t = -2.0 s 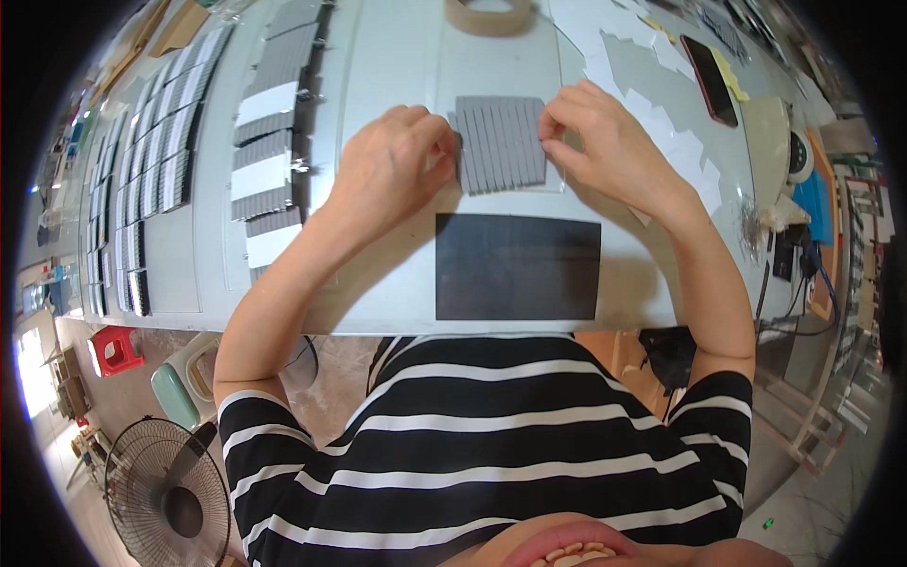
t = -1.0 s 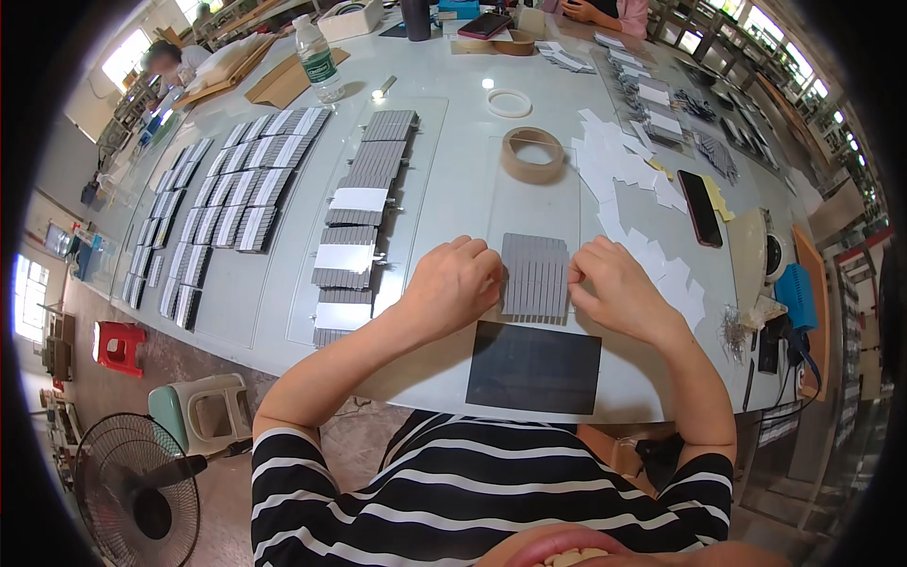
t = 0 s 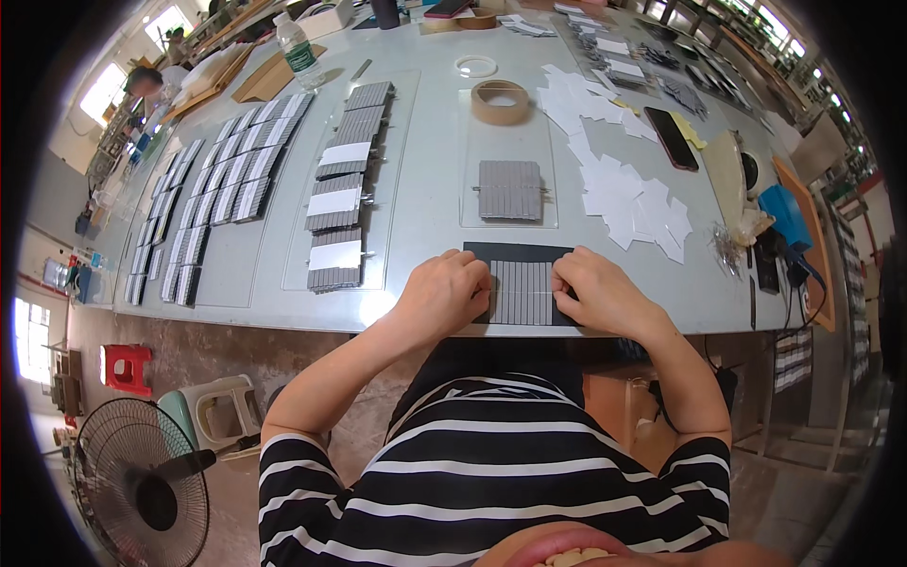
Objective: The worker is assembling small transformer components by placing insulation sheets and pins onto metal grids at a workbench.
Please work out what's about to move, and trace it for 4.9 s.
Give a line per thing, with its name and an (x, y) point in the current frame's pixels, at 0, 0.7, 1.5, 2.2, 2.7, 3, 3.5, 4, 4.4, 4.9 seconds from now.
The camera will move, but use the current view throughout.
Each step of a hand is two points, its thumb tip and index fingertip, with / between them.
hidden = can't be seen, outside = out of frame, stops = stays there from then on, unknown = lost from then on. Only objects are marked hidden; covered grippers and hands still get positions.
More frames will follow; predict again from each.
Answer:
left hand: (478, 294)/(478, 287) (475, 303)/(472, 300) (477, 353)/(490, 323) (482, 369)/(502, 328) (484, 366)/(499, 328) (486, 364)/(499, 328) (485, 358)/(496, 324) (487, 351)/(495, 325) (497, 348)/(503, 322) (513, 355)/(530, 311)
right hand: (562, 293)/(568, 290) (626, 263)/(621, 261) (560, 349)/(554, 315) (517, 367)/(511, 319) (517, 368)/(511, 319) (518, 367)/(511, 320) (517, 366)/(510, 316) (561, 351)/(564, 311) (558, 358)/(563, 317) (550, 358)/(550, 304)

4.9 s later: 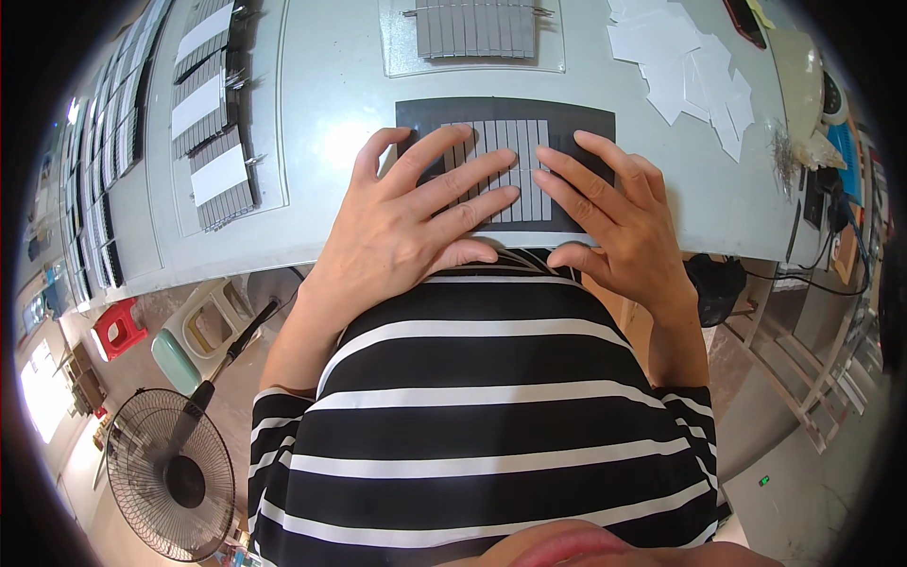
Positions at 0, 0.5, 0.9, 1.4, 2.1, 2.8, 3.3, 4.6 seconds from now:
white insulation sheet: hidden hidden hidden hidden hidden (659, 184) (531, 239) (490, 237)
left hand: (489, 254)/(514, 190) (490, 257)/(501, 199) (467, 265)/(490, 208) (432, 261)/(439, 205) (401, 222)/(405, 193) (429, 215)/(436, 189) (526, 208)/(541, 212) (481, 255)/(441, 239)
right hand: (542, 262)/(544, 178) (550, 266)/(550, 182) (551, 268)/(552, 187) (590, 228)/(602, 171) (634, 81)/(671, 51) (645, 230)/(658, 207) (553, 255)/(569, 264) (500, 237)/(514, 223)

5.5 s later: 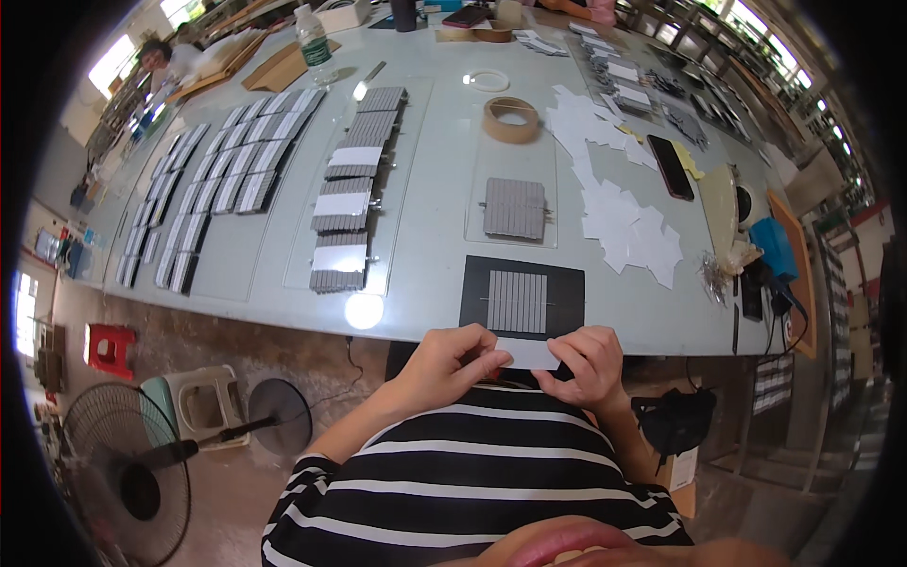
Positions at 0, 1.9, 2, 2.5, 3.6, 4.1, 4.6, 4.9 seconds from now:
white insulation sheet: (526, 354) (528, 314) (526, 310) (524, 312) (522, 310) stops
left hand: (507, 359)/(493, 357) (482, 344)/(484, 323) (483, 349)/(490, 326) (487, 354)/(499, 330) (487, 355)/(494, 330) (459, 322)/(461, 316) (431, 311)/(434, 309) (433, 305)/(433, 306)
right hand: (535, 368)/(552, 347) (548, 332)/(552, 301) (547, 331)/(551, 301) (545, 336)/(548, 305) (554, 326)/(554, 298) (691, 302)/(688, 291) (769, 271)/(773, 271) (763, 246)/(770, 246)

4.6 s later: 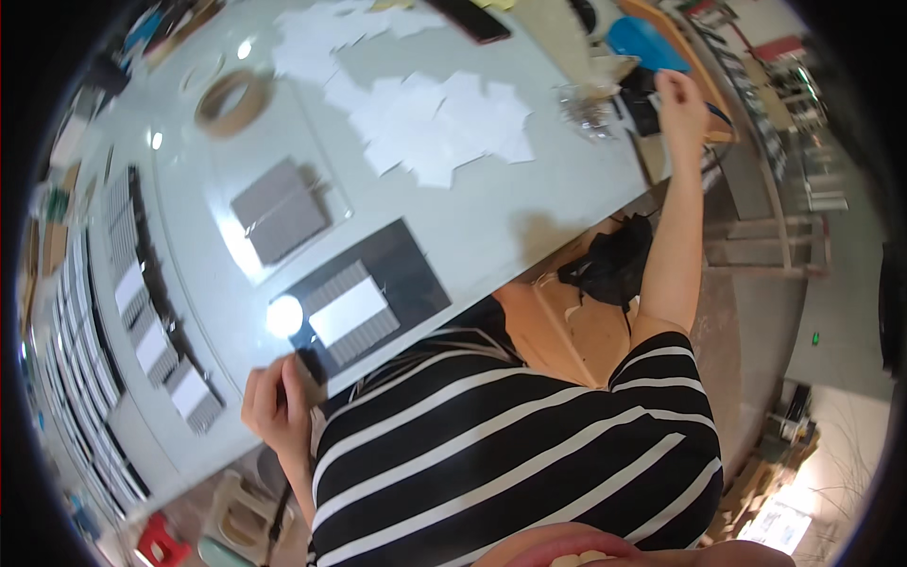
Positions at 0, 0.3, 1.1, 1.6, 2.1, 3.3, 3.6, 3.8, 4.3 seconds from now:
clear tape strip: hidden hidden (626, 86) (626, 91) hidden (400, 376) (395, 362) (400, 370) (397, 370)
left hand: (287, 363)/(287, 359) (284, 356)/(286, 355) (283, 353)/(283, 350) (283, 355)/(283, 352) (304, 346)/(305, 349) (374, 390)/(366, 389) (371, 383)/(360, 378) (374, 394)/(367, 390) (367, 397)/(361, 387)
right hand: (657, 73)/(661, 71) (635, 46)/(643, 42) (641, 85)/(639, 91) (639, 94)/(637, 99) (635, 91)/(635, 103) (432, 356)/(411, 335) (426, 348)/(425, 339) (433, 351)/(426, 343) (436, 350)/(428, 344)

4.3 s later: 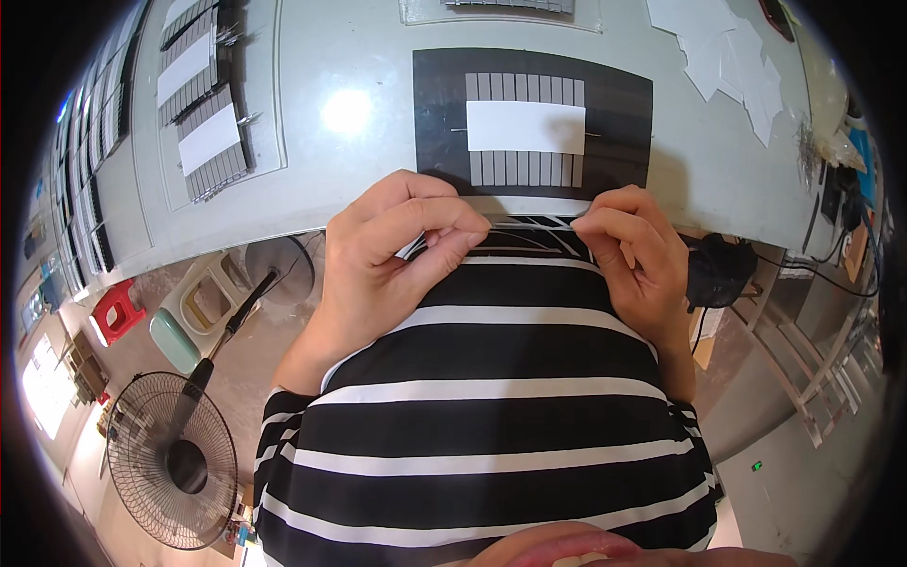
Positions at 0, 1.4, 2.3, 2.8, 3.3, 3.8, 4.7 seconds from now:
clear tape strip: (530, 227) (530, 159) (529, 162) (531, 158) (549, 158) stops
left hand: (471, 237)/(477, 223) (470, 159)/(441, 126) (472, 165)/(446, 135) (477, 167)/(451, 137) (503, 199)/(532, 175) (518, 198)/(562, 166) (517, 195)/(557, 168)
right hand: (579, 232)/(583, 222) (586, 167)/(624, 125) (583, 169)/(621, 134) (586, 168)/(613, 144) (587, 221)/(585, 187) (569, 237)/(577, 192) (570, 239)/(575, 196)

